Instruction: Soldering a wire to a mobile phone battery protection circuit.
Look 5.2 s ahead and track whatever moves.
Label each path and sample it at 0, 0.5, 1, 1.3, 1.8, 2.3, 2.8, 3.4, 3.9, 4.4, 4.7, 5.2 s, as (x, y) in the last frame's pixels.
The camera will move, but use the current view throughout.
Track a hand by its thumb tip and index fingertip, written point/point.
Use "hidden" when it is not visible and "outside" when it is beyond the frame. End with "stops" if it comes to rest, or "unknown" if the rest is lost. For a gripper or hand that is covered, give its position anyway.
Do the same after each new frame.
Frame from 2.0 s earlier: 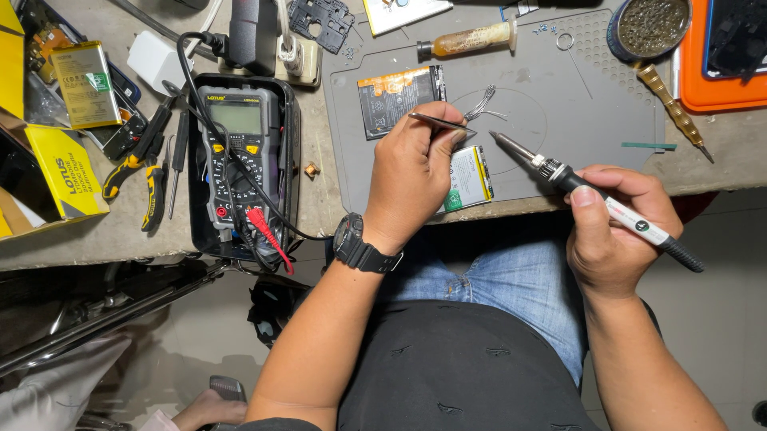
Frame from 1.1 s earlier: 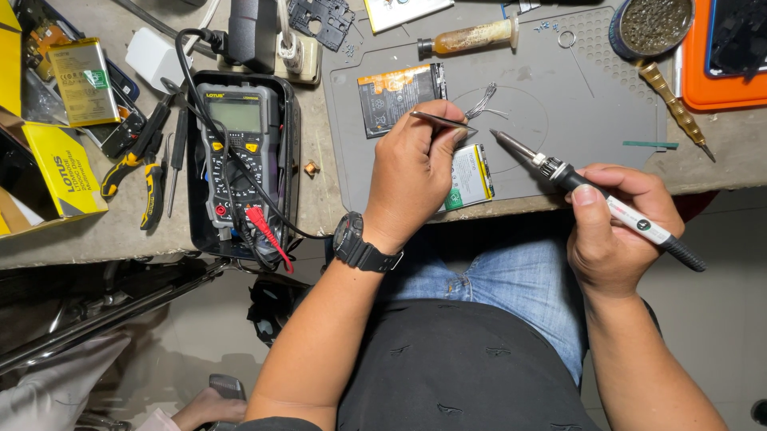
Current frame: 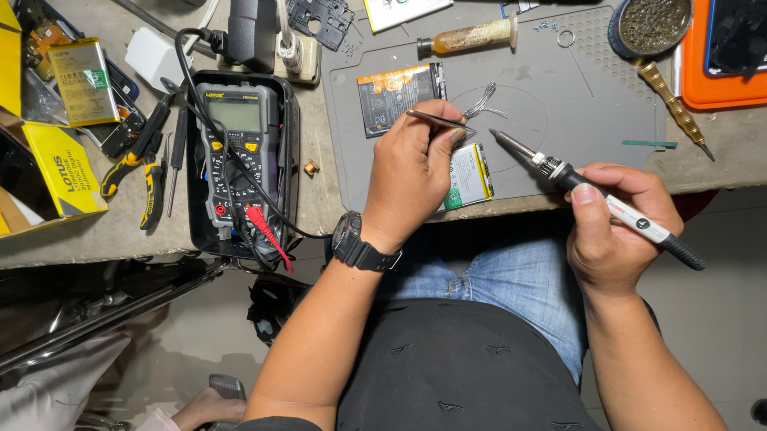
white and black soldering iron: (587, 192) (587, 192) (586, 192) (587, 191) (586, 191) (586, 192) (586, 191) (586, 191) (587, 191) (586, 191) (590, 193) (597, 180)
metal tweezers: (440, 121) (440, 120) (441, 120) (441, 121) (441, 120) (442, 119) (441, 120) (442, 119) (444, 121) (448, 128) (447, 137) (439, 147)
left hand: (451, 130)/(457, 122) (453, 130)/(459, 124) (454, 130)/(458, 124) (454, 131)/(458, 123) (454, 130)/(458, 124) (455, 130)/(458, 125) (455, 130)/(459, 125) (455, 129)/(459, 123) (454, 129)/(458, 122) (459, 132)/(460, 122) (456, 138)/(459, 132) (453, 150)/(455, 140)
right hand: (584, 184)/(593, 175) (585, 185)/(594, 176) (583, 184)/(592, 175) (583, 184)/(592, 175) (583, 184)/(592, 175) (583, 184)/(592, 175) (585, 184)/(592, 175) (584, 183)/(593, 176) (585, 184)/(594, 175) (584, 185)/(593, 176) (589, 187)/(595, 179) (600, 171)/(605, 167)

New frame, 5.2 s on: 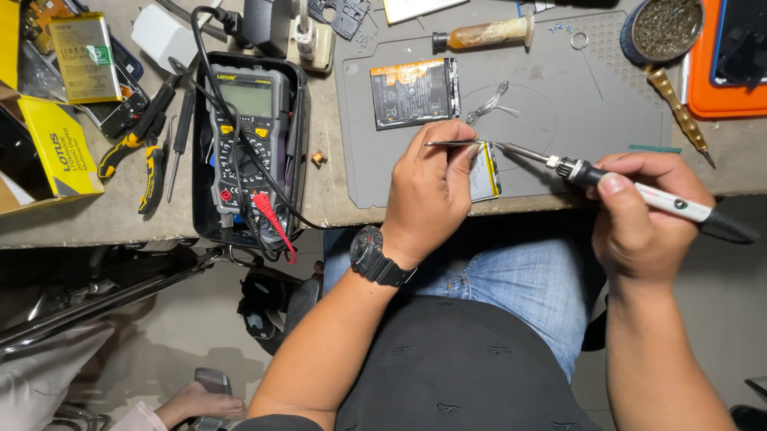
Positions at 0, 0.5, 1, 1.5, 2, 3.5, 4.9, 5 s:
white and black soldering iron: (605, 182) (610, 160) stops
right hand: (609, 173)/(614, 170) (613, 154)/(614, 149) (613, 154)/(612, 150) (609, 156)/(612, 148) (606, 167)/(617, 150) (607, 168)/(616, 148) stops

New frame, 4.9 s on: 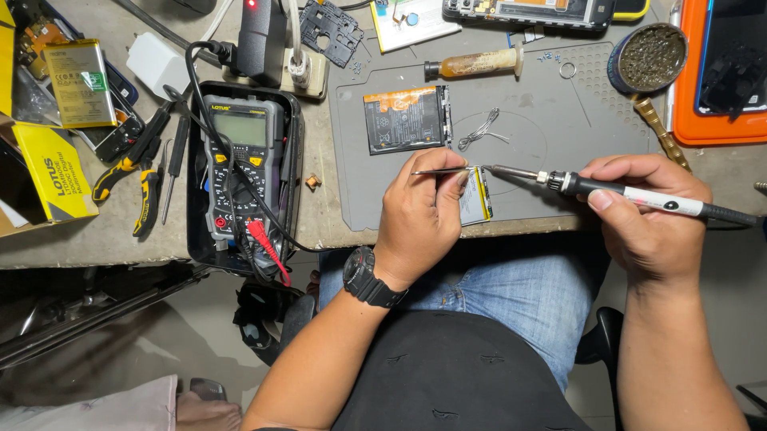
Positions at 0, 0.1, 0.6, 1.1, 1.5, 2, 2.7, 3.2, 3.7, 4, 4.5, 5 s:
white and black soldering iron: (596, 189) (595, 189) (594, 189) (595, 190) (617, 181) (622, 184) (620, 183) (621, 183) (655, 172) outside (758, 111) (743, 147)
right hand: (593, 193)/(600, 175) (593, 194)/(600, 176) (592, 195)/(598, 177) (592, 196)/(599, 178) (624, 177)/(626, 174) (625, 176)/(627, 177) (623, 174)/(624, 175) (624, 175)/(628, 175) (680, 160)/(675, 173) outside (766, 86)/outside outside/(766, 143)

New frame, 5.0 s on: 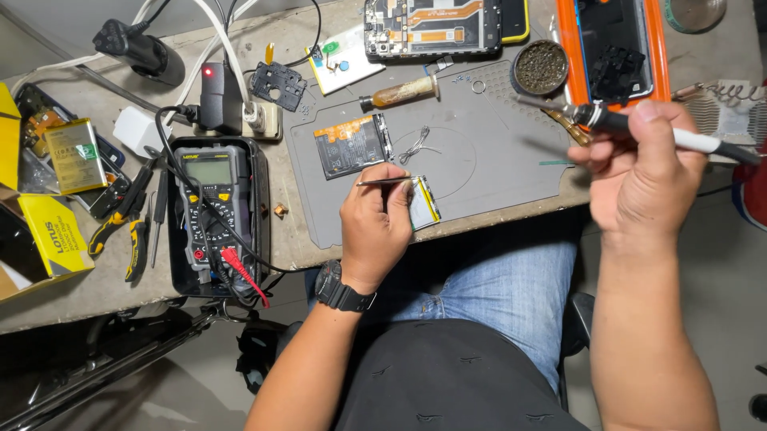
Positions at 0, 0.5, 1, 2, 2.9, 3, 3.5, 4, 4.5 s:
white and black soldering iron: (623, 126) (549, 162) (533, 187) (532, 188) (532, 189) (532, 189) (539, 186) (539, 212) (542, 217)
right hand: (641, 107)/(639, 119) (557, 151)/(557, 155) (533, 178)/(537, 175) (532, 179)/(536, 178) (530, 180)/(535, 179) (530, 180)/(534, 179) (545, 180)/(547, 182) (533, 214)/(545, 206) (533, 224)/(544, 220)

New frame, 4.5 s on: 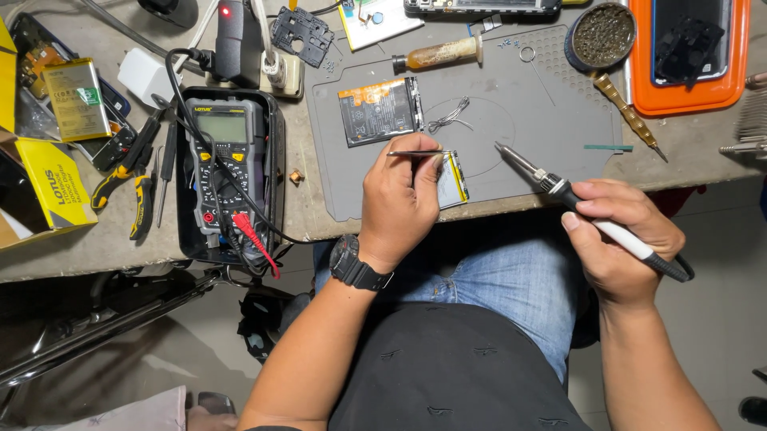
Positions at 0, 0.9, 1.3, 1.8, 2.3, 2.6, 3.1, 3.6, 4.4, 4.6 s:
white and black soldering iron: (581, 206) (588, 193) (585, 194) (583, 193) (582, 193) (580, 198) (579, 198) (580, 197) (613, 178) (613, 178)
right hand: (569, 213)/(584, 209) (577, 194)/(598, 186) (578, 189)/(594, 183) (576, 188)/(591, 183) (575, 190)/(590, 183) (573, 195)/(588, 189) (571, 194)/(586, 188) (572, 192)/(587, 186) (640, 168)/(638, 186) (640, 170)/(637, 186)

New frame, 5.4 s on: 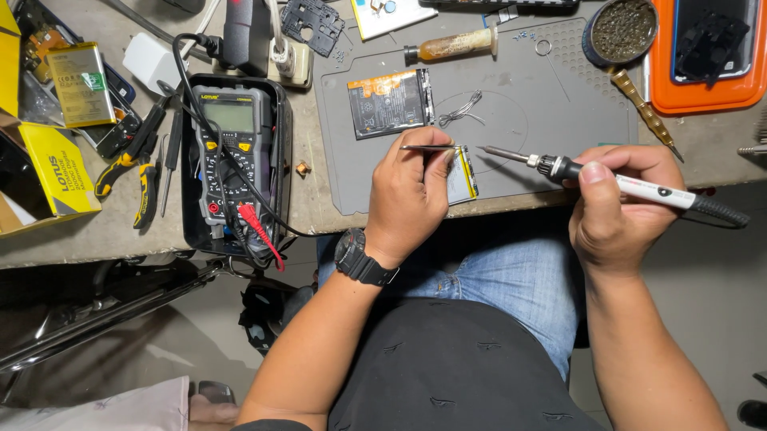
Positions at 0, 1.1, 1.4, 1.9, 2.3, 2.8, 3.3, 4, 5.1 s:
white and black soldering iron: (587, 176) (578, 167) stops
right hand: (594, 164)/(604, 168) (583, 152)/(590, 160) (583, 152)/(591, 160) (581, 152)/(589, 160) (580, 151)/(588, 159) (579, 152)/(587, 158) (578, 150)/(586, 158) (577, 150)/(585, 158) (573, 156)/(585, 157)

